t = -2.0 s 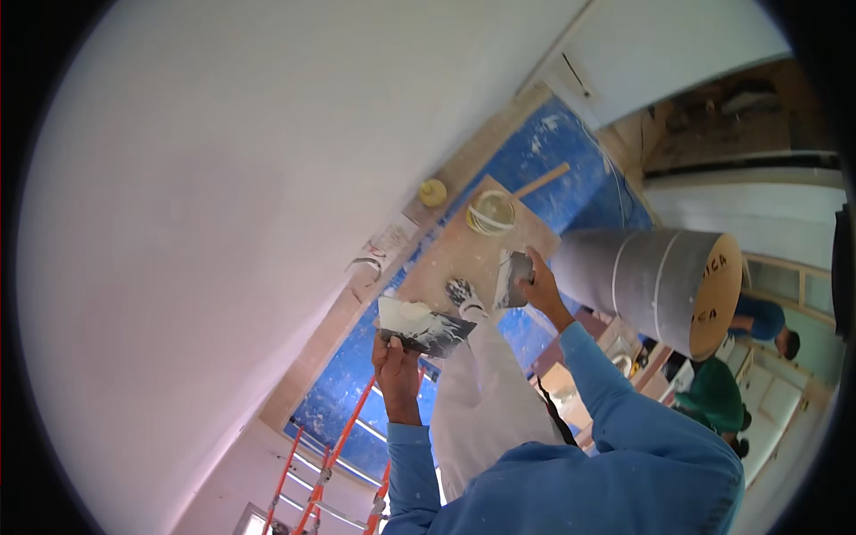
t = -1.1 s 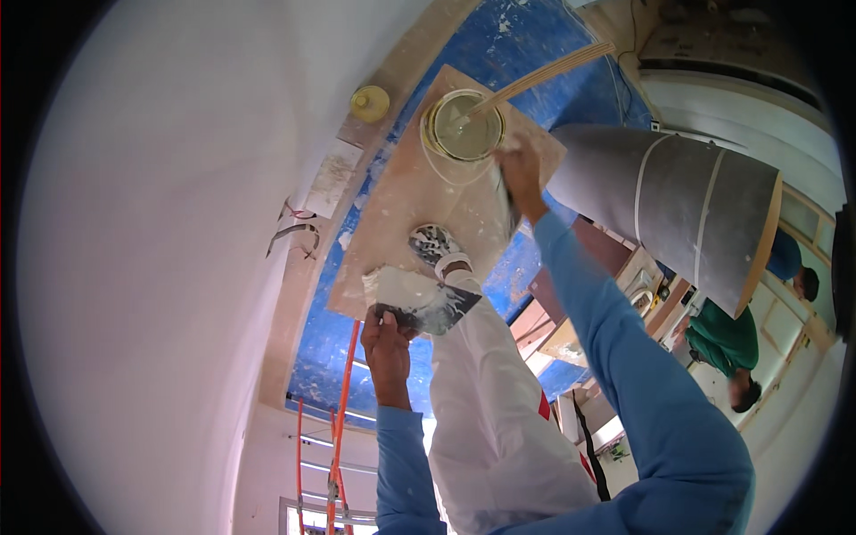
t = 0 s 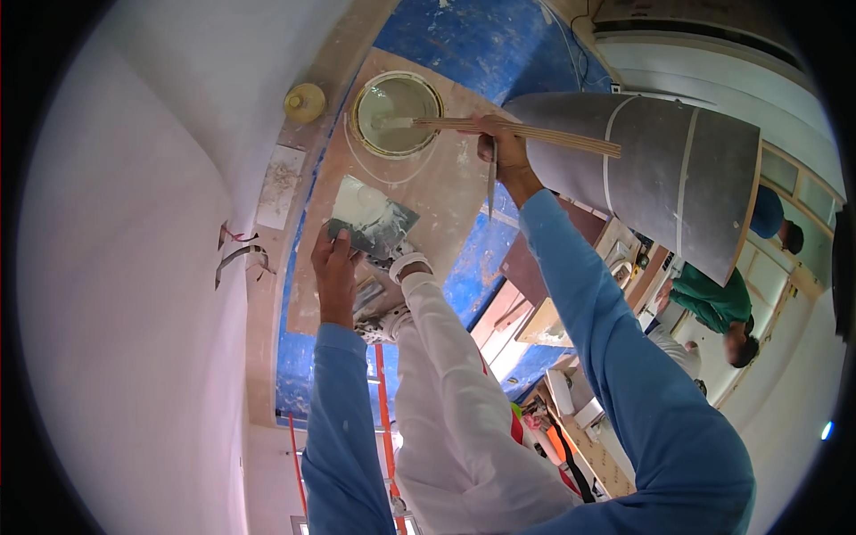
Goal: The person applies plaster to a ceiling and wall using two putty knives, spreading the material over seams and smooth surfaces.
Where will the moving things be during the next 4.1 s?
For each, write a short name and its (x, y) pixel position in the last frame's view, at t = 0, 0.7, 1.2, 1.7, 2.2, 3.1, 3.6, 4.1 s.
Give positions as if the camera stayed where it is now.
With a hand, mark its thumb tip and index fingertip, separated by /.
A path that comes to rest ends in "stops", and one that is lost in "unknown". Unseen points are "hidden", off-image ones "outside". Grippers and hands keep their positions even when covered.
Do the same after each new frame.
metal putty knife blade: (370, 219) (388, 177) (386, 158) (380, 164) (398, 179) (368, 140) hidden hidden
metal putty knife blade: (491, 185) (628, 240) hidden hidden hidden (506, 265) (547, 377) hidden
long wooden stirring stick: (508, 131) (596, 162) (560, 242) (558, 240) (541, 239) (484, 175) hidden hidden
left hand: (343, 230)/(345, 217) (362, 188)/(361, 174) (359, 173)/(358, 158) (355, 178)/(351, 165) (370, 179)/(371, 165) (332, 152)/(336, 132) unknown
right hand: (476, 118)/(471, 123) (636, 159)/(607, 153) (581, 287)/(586, 250) (552, 280)/(565, 237) (522, 268)/(530, 239) (490, 200)/(482, 200) (598, 321)/(544, 328) unknown

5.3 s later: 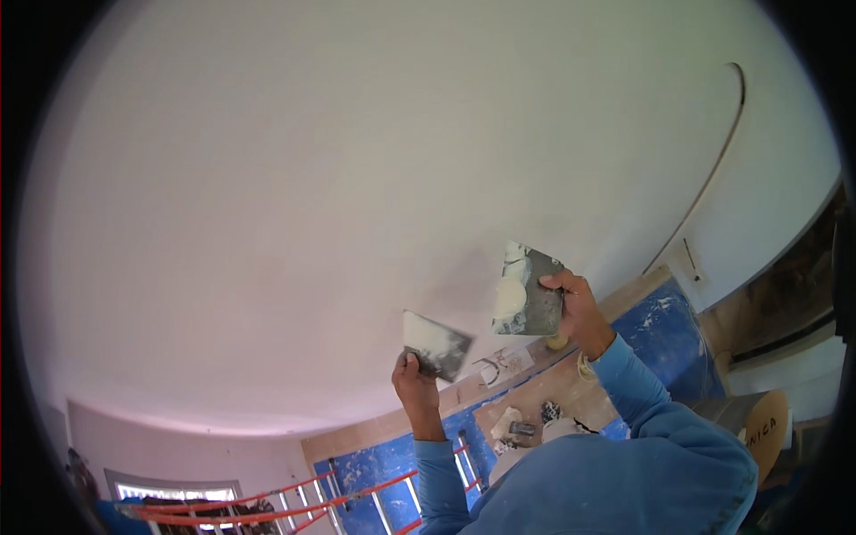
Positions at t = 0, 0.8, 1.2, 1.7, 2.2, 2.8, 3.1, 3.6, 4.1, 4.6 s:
metal putty knife blade: (435, 346) (442, 375) (446, 388) (433, 390) (421, 399) (394, 410) (409, 408) (431, 400) (403, 393) (430, 381)
metal putty knife blade: (528, 293) (454, 381) (447, 407) (460, 392) (496, 321) (431, 389) (438, 387) (442, 399) (498, 340) (454, 384)
left hand: (408, 352)/(417, 346) (434, 405)/(441, 398) (432, 405)/(434, 391) (433, 405)/(427, 390) (399, 411)/(401, 404) (387, 437)/(377, 423) (404, 443)/(402, 425) (423, 415)/(419, 399) (388, 415)/(386, 400) (428, 413)/(426, 391)
right hand: (542, 280)/(526, 267) (458, 374)/(449, 365) (475, 395)/(442, 390) (505, 397)/(454, 385) (503, 313)/(499, 317) (437, 383)/(426, 374) (444, 383)/(429, 371) (470, 398)/(425, 390) (503, 333)/(496, 326) (453, 381)/(444, 362)

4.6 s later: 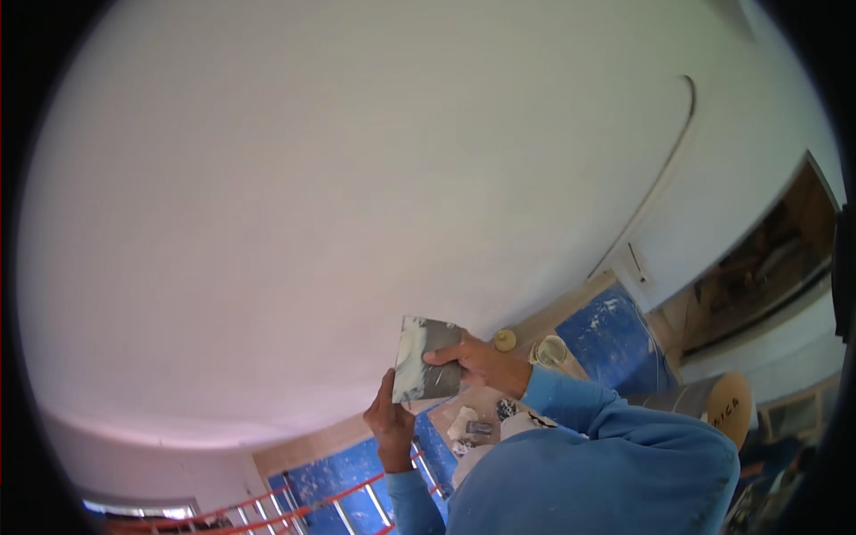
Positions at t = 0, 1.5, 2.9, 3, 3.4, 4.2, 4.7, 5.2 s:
metal putty knife blade: (399, 361) (455, 401) (412, 432) (410, 435) (415, 433) (420, 425) stops
metal putty knife blade: (428, 358) (525, 367) (473, 261) (471, 258) (473, 247) (491, 120) (479, 24) outside
left hand: (398, 396)/(395, 371) (437, 385)/(445, 379) (390, 438)/(392, 427) (389, 441)/(391, 430) (395, 437)/(398, 428) (396, 431)/(398, 420) (396, 430)/(399, 419) (394, 429)/(399, 433)
right hand: (427, 355)/(415, 337) (525, 368)/(529, 367) (477, 256)/(474, 251) (473, 253)/(471, 247) (473, 242)/(473, 243) (493, 103)/(499, 105) outside outside

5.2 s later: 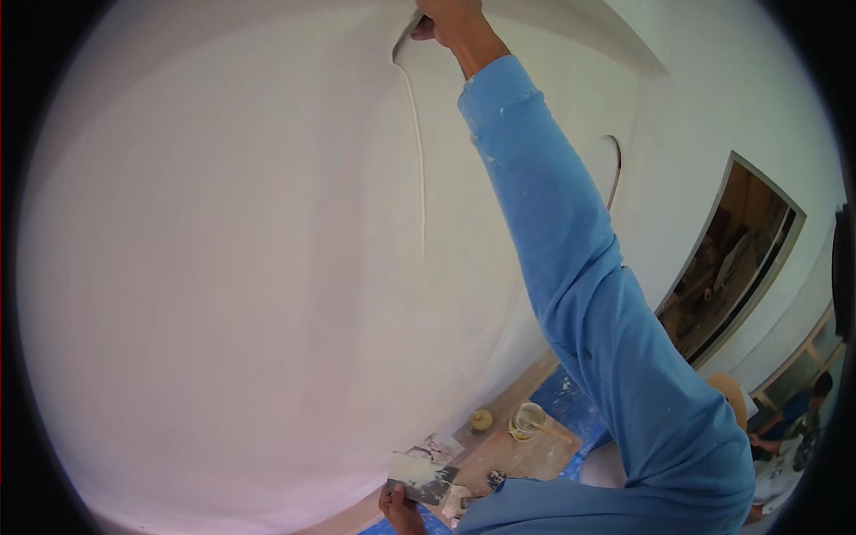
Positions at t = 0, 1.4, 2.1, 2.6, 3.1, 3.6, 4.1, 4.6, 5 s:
metal putty knife blade: (421, 477) (414, 448) (385, 452) (404, 448) (431, 497) (421, 514) (423, 515) (428, 513) (431, 510)
metal putty knife blade: (405, 36) (419, 415) (449, 382) (430, 423) (445, 353) (375, 381) (432, 358) (430, 349) (430, 313)
left hand: (397, 485)/(403, 489) (390, 458)/(384, 445) (374, 468)/(367, 458) (408, 473)/(406, 453) (413, 506)/(417, 505) (406, 521)/(405, 515) (407, 522)/(407, 516) (412, 520)/(414, 515) (414, 518)/(415, 512)
right hand: outside (447, 430)/(408, 417) (453, 386)/(448, 382) (431, 423)/(417, 408) (441, 368)/(439, 364) (384, 397)/(385, 379) (430, 360)/(429, 353) (425, 346)/(425, 341) (429, 299)/(430, 308)

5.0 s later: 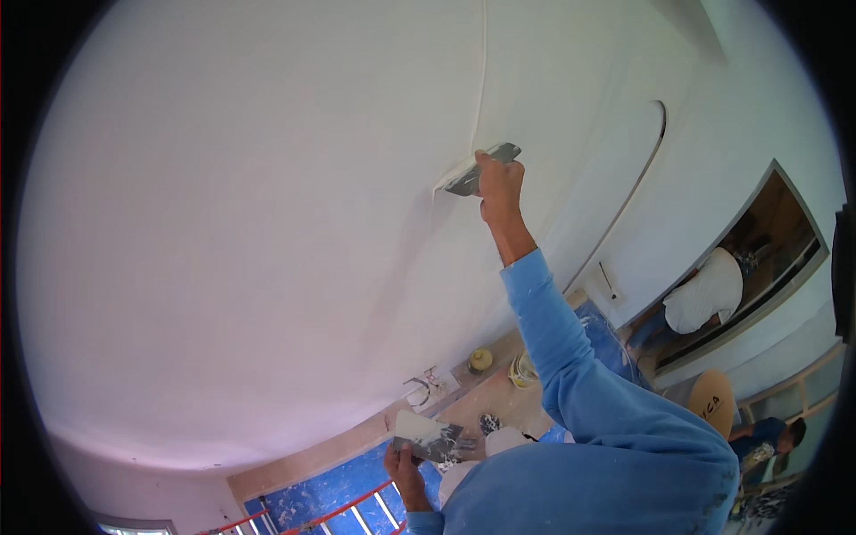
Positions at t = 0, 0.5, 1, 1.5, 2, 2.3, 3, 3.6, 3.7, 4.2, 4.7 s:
metal putty knife blade: (427, 437) (429, 432) (430, 428) (422, 425) (411, 380) (398, 371) (404, 393) (393, 414) (392, 399) (448, 435) (428, 462)
metal putty knife blade: (475, 171) (490, 83) outside outside (376, 57) (396, 306) (427, 345) (421, 380) (424, 372) (438, 264) (388, 217)
left hand: (405, 445)/(407, 438) (405, 439)/(409, 432) (406, 435)/(409, 429) (399, 435)/(407, 437) (383, 400)/(383, 385) (383, 394)/(377, 371) (375, 428)/(355, 408) (395, 439)/(379, 425) (398, 442)/(387, 416) (423, 452)/(418, 436) (408, 477)/(403, 464)
right hand: (476, 154)/(476, 165) (497, 50)/(490, 68) outside unknown

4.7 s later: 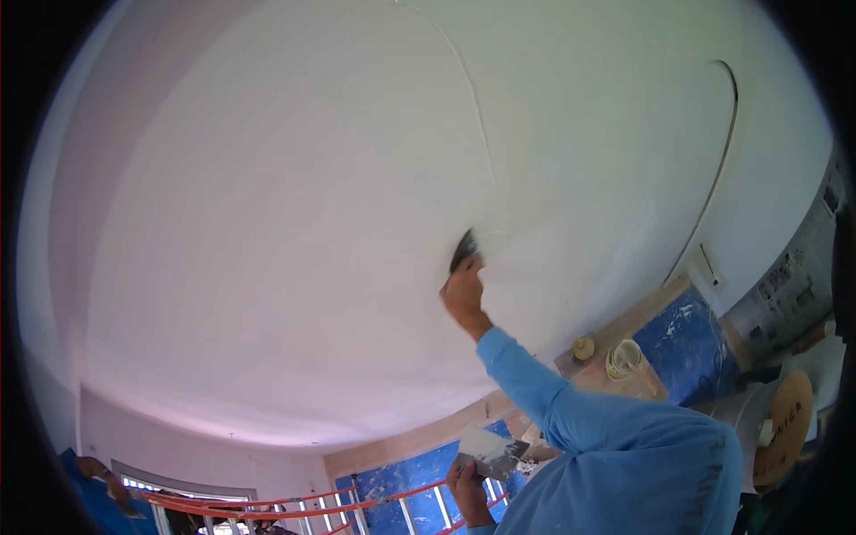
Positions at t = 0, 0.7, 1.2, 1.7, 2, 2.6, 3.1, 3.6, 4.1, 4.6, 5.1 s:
metal putty knife blade: (490, 453) (489, 455) (495, 451) (496, 447) (497, 447) (500, 444) (497, 449) (479, 453) (478, 456) (465, 463) (511, 470)
metal putty knife blade: (465, 253) (501, 273) (496, 255) (484, 190) (469, 152) (407, 65) (308, 84) (448, 430) (495, 418) (485, 440) (500, 346)
left hand: (471, 463)/(470, 453) (470, 466)/(470, 457) (478, 460)/(479, 453) (479, 456)/(478, 448) (478, 455)/(479, 446) (480, 450)/(480, 442) (477, 454)/(478, 444) (463, 469)/(461, 452) (457, 469)/(452, 455) (461, 471)/(454, 459) (494, 479)/(491, 472)
right hand: (455, 280)/(466, 265) (497, 271)/(497, 267) (492, 248)/(493, 254) (477, 169)/(481, 176) (464, 126)/(470, 138) (397, 16)/(414, 29) (246, 44)/(289, 16) (471, 428)/(447, 428) (521, 421)/(483, 418) (487, 446)/(474, 435) (495, 362)/(493, 352)

